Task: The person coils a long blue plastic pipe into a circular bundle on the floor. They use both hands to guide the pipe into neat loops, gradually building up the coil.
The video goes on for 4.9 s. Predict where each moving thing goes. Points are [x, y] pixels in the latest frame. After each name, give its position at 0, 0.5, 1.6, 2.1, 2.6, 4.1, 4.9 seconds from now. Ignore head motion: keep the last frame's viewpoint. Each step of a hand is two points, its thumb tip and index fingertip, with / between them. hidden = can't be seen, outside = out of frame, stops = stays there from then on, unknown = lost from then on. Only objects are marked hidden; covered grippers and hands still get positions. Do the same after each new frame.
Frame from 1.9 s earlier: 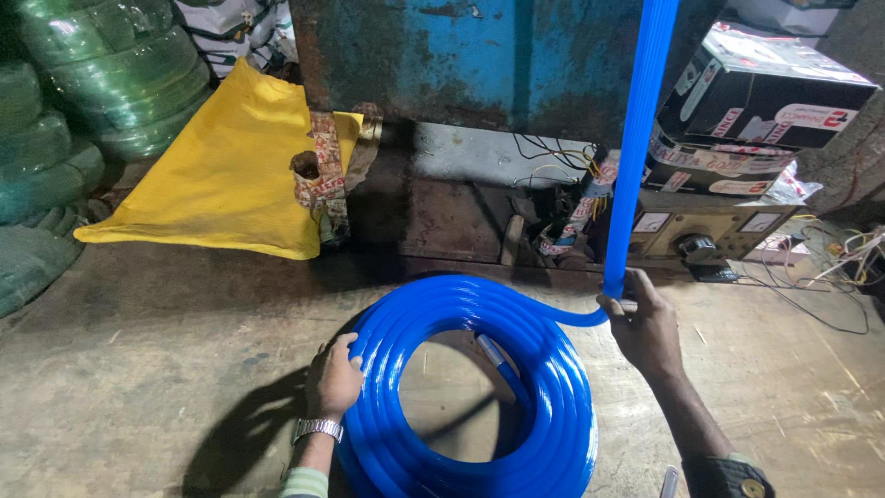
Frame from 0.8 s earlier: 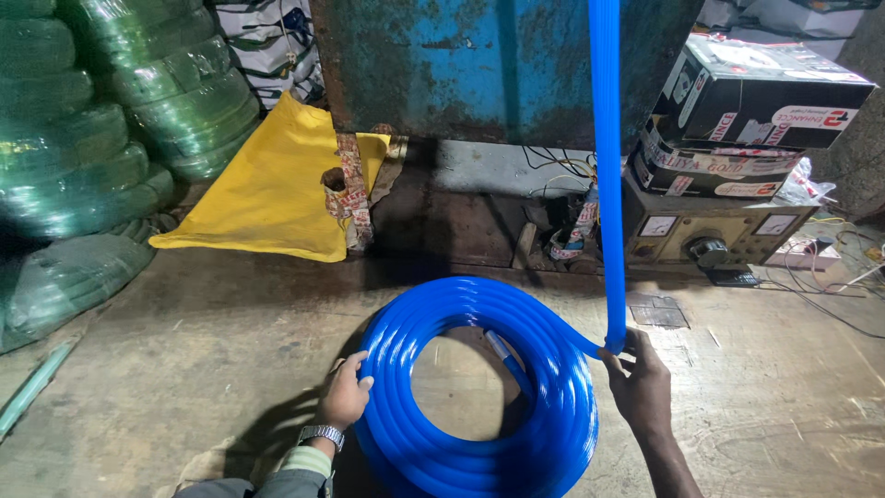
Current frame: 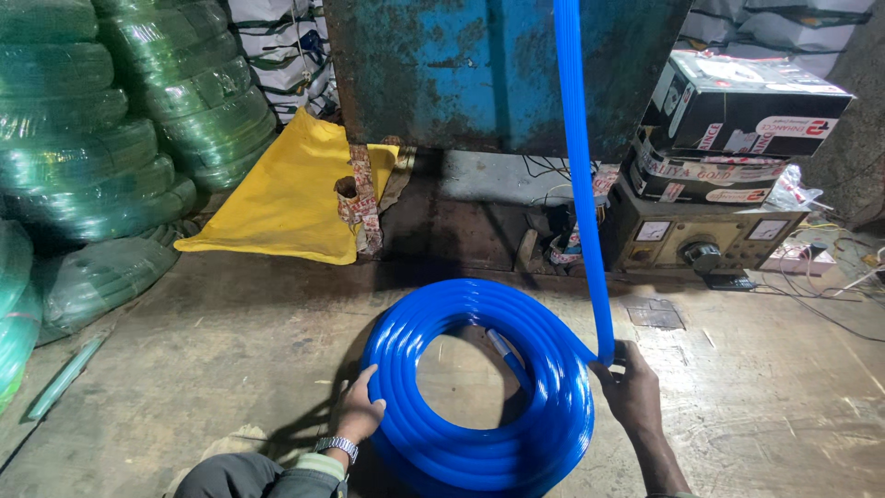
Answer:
long blue plastic pipe coil: [474, 304] [474, 304] [497, 306] [506, 311] [488, 305] stops
left hand: [378, 403]/[374, 364] [387, 401]/[374, 373] [496, 248]/[490, 232] [514, 280]/[524, 270] [492, 329]/[520, 331] [535, 403]/[529, 432] [519, 447]/[515, 423]
right hand: [590, 365]/[605, 352] [588, 372]/[601, 348] [561, 394]/[558, 379] [572, 379]/[560, 397] [571, 388]/[591, 378] [590, 394]/[607, 373] [584, 403]/[602, 384]

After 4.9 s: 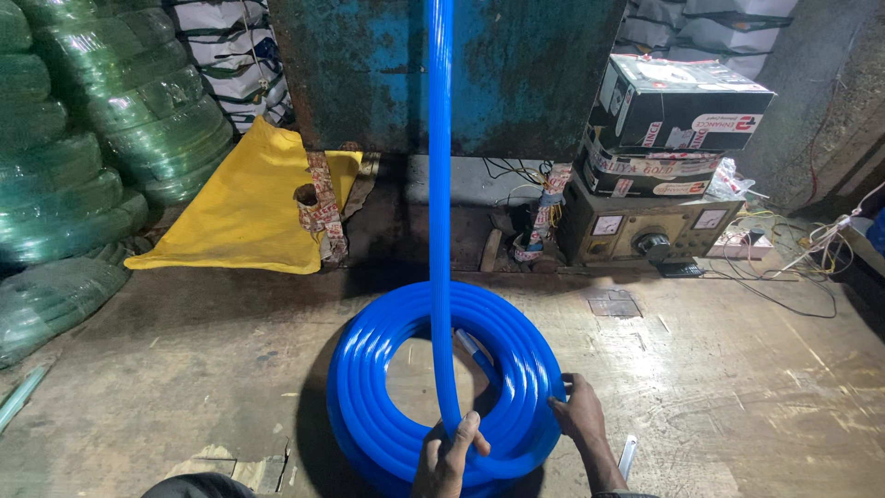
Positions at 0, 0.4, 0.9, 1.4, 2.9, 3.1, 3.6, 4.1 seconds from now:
left hand: [482, 443]/[474, 420] [463, 424]/[490, 457] [448, 438]/[485, 467] [441, 455]/[469, 485] [358, 390]/[371, 424] [358, 388]/[362, 429] [346, 392]/[356, 424] [348, 398]/[349, 411]
right hand: [548, 396]/[564, 376] [552, 403]/[563, 373] [557, 411]/[560, 379] [547, 421]/[563, 390] [520, 466]/[557, 431] [514, 457]/[555, 430] [513, 458]/[557, 422] outside/[492, 482]

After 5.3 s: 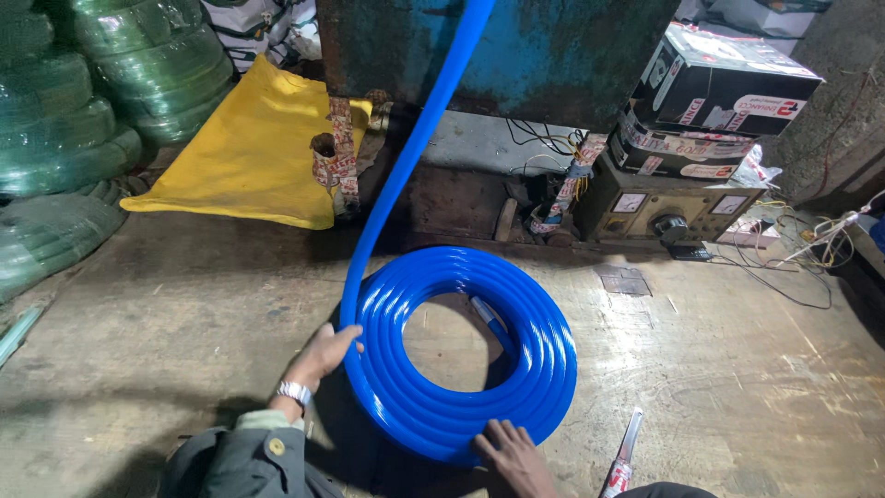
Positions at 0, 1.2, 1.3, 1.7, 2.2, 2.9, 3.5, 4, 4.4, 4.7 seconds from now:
long blue plastic pipe coil: [456, 273] [452, 269] [451, 269] [445, 267] [445, 268] [445, 268] [447, 269] [429, 263] stops
left hand: [359, 324]/[355, 341] [354, 315]/[345, 317] [354, 315]/[343, 315] [351, 318]/[342, 317] [349, 321]/[339, 322] [349, 319]/[342, 318] [353, 323]/[344, 321] [353, 312]/[354, 290] [355, 314]/[360, 285] [352, 313]/[364, 285]
right hand: [499, 458]/[477, 434] [455, 456]/[453, 430] [432, 459]/[441, 431] [390, 437]/[390, 412] [389, 431]/[389, 414] [370, 415]/[370, 399] [380, 356]/[379, 342] [439, 125]/[478, 104] [447, 120]/[463, 109] [500, 149]/[510, 137]

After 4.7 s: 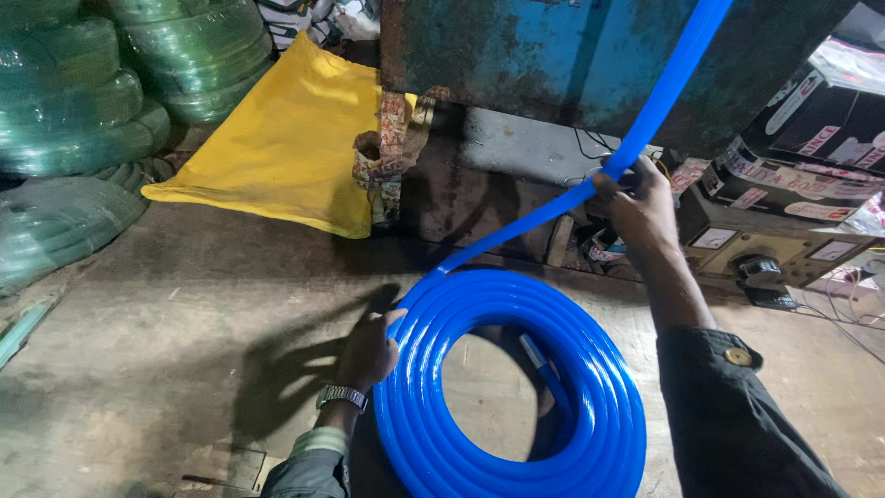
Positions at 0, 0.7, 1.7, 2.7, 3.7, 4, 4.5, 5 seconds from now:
long blue plastic pipe coil: [498, 299] [503, 296] [502, 295] [495, 293] [500, 295] [505, 298] [520, 300] [546, 301]
left hand: [391, 344]/[407, 311] [390, 341]/[406, 317] [391, 335]/[406, 312] [389, 334]/[403, 312] [385, 324]/[400, 304] [372, 316]/[391, 301] [404, 328]/[413, 319] [474, 395]/[465, 395]
right hand: [600, 173]/[613, 158] [588, 211]/[600, 198] [607, 239]/[615, 227] [595, 258]/[601, 244] [611, 246]/[626, 238] [642, 213]/[674, 187] [722, 271]/[743, 255] [699, 298]/[718, 286]

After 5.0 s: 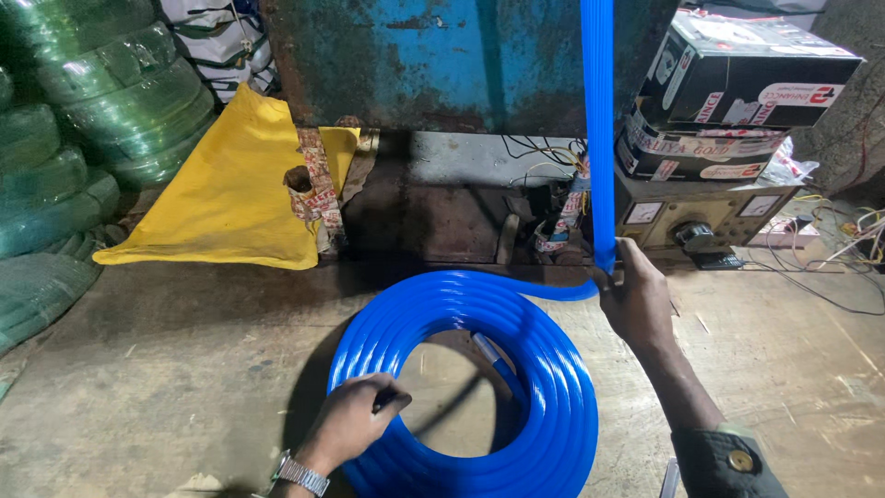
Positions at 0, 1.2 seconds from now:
left hand: [409, 399]/[402, 401] [435, 405]/[420, 419]
right hand: [597, 273]/[609, 260] [599, 317]/[610, 296]

